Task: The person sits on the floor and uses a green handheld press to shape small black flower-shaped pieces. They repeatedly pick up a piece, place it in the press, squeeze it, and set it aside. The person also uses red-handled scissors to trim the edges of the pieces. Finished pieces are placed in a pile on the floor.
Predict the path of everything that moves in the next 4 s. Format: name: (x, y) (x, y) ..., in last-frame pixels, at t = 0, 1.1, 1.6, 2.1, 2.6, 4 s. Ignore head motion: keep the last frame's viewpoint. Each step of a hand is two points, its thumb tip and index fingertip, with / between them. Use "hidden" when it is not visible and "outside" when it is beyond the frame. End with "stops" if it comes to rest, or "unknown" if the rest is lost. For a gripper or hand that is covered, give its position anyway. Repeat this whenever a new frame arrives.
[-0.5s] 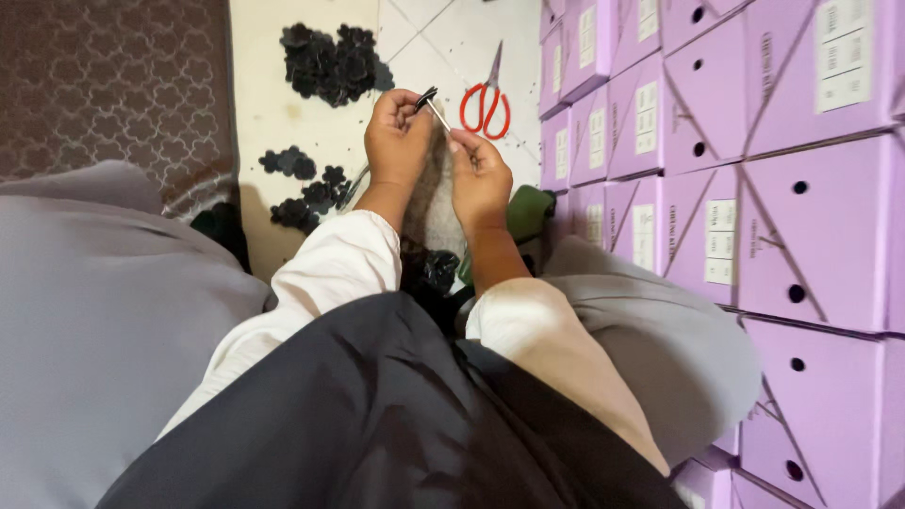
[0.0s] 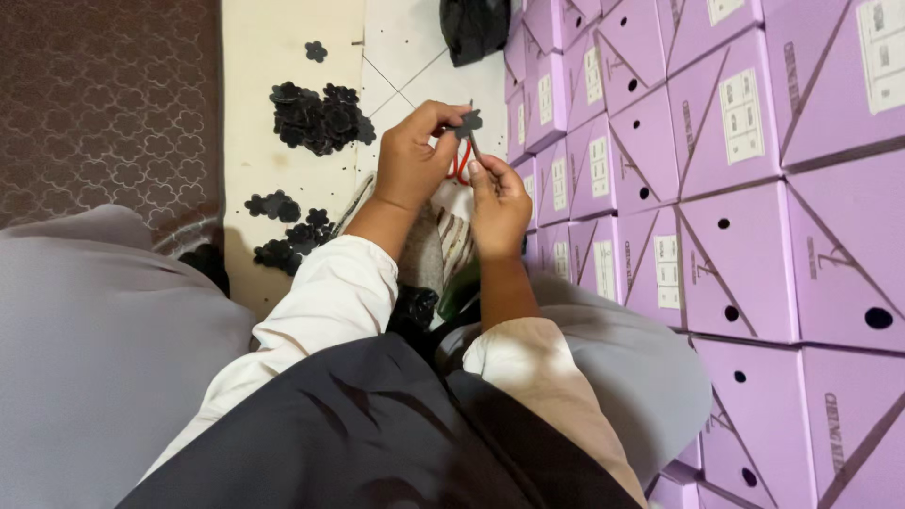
black flower-shaped piece: (468, 123) (446, 102) (405, 68) (532, 98) (566, 115) (587, 107)
thin metal punch rod: (474, 147) (454, 122) hidden hidden hidden hidden
left hand: (450, 130)/(457, 119) (440, 112)/(434, 103) (405, 87)/(400, 67) (520, 115)/(524, 102) (558, 133)/(561, 119) (579, 121)/(588, 116)
right hand: (475, 167)/(478, 158) (461, 143)/(447, 156) (376, 209)/(361, 188) (546, 125)/(555, 86) (597, 116)/(600, 112) (602, 114)/(613, 102)

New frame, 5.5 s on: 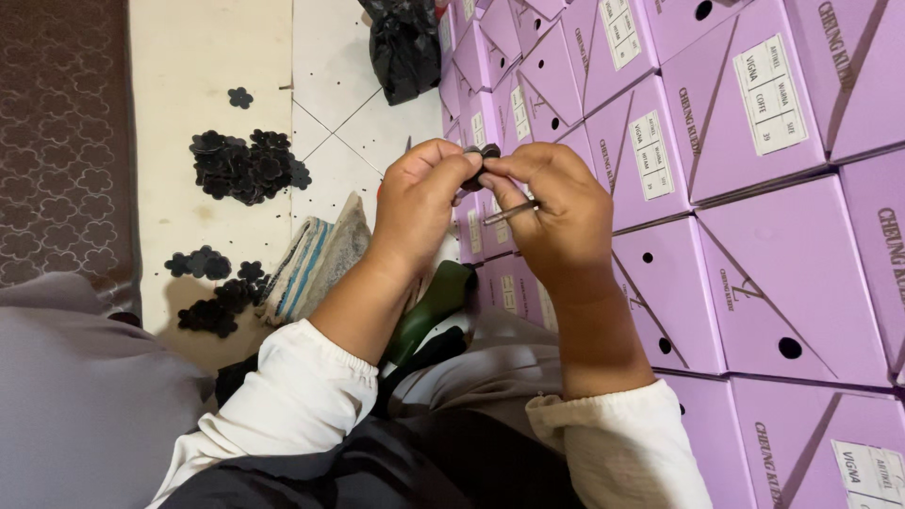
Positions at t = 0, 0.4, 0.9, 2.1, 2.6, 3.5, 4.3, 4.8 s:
black flower-shaped piece: (481, 163) (501, 149) (492, 154) (365, 118) (340, 119) (335, 123) (424, 75) (450, 90)
thin metal punch rod: (511, 212) (534, 211) (531, 211) hidden (346, 271) (335, 270) stops
red-handled scissors: (395, 183) (395, 183) hidden hidden hidden (411, 222) (508, 154) (511, 153)
left hand: (468, 157)/(475, 167) (496, 169)/(496, 151) (486, 163)/(471, 137) (351, 102)/(345, 105) (329, 117)/(325, 114) (332, 140)/(314, 105) (414, 98)/(400, 59) (441, 105)/(429, 69)
right hand: (487, 178)/(496, 159) (510, 164)/(516, 160) (501, 182)/(505, 152) (358, 288)/(359, 285) (348, 281)/(358, 267) (405, 233)/(416, 225) (471, 197)/(510, 136) (475, 194)/(527, 137)

